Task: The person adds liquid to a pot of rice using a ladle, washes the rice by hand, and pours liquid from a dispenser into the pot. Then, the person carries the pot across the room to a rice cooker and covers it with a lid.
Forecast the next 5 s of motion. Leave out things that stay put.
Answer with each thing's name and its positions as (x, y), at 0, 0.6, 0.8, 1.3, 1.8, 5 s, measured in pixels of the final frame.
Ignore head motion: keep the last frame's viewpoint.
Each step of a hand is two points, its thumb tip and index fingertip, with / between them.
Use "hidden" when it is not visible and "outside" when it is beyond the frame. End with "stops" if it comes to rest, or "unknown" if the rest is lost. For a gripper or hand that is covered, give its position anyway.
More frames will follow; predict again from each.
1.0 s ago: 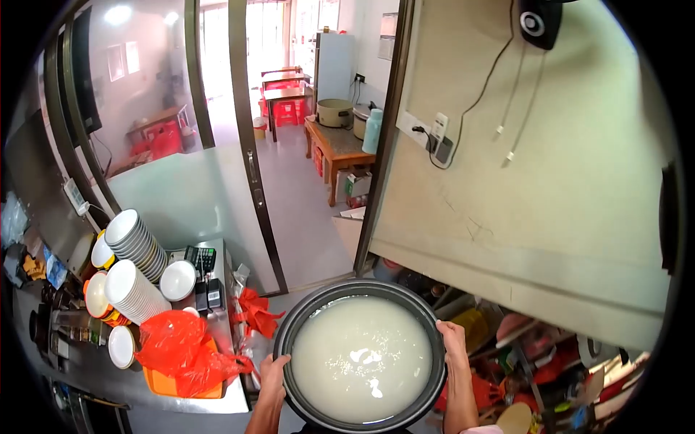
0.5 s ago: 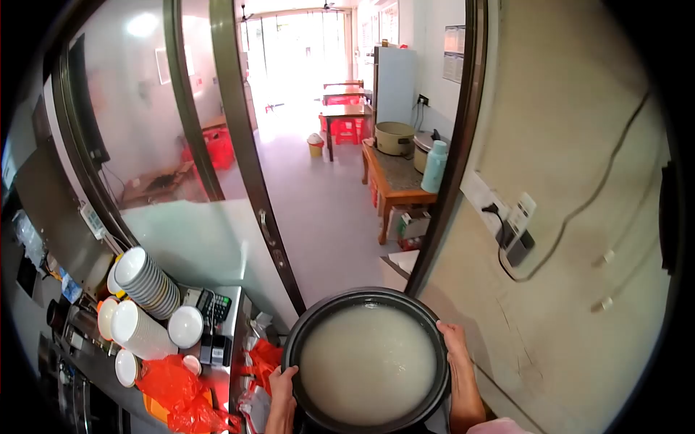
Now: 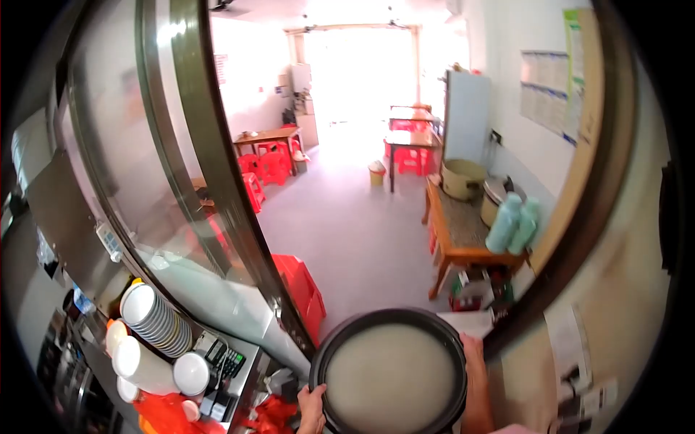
black inner pot of rice: (389, 376) (395, 275) (398, 246) (406, 193) (424, 166) hidden
left hand: (323, 385)/(322, 382) (349, 277)/(348, 277) (358, 243)/(357, 244) (375, 181)/(375, 182) (401, 153)/(401, 155) unknown
right hand: (463, 331)/(457, 335) (443, 242)/(442, 249) (439, 215)/(438, 222) (445, 179)/(442, 184) (458, 159)/(455, 162) unknown

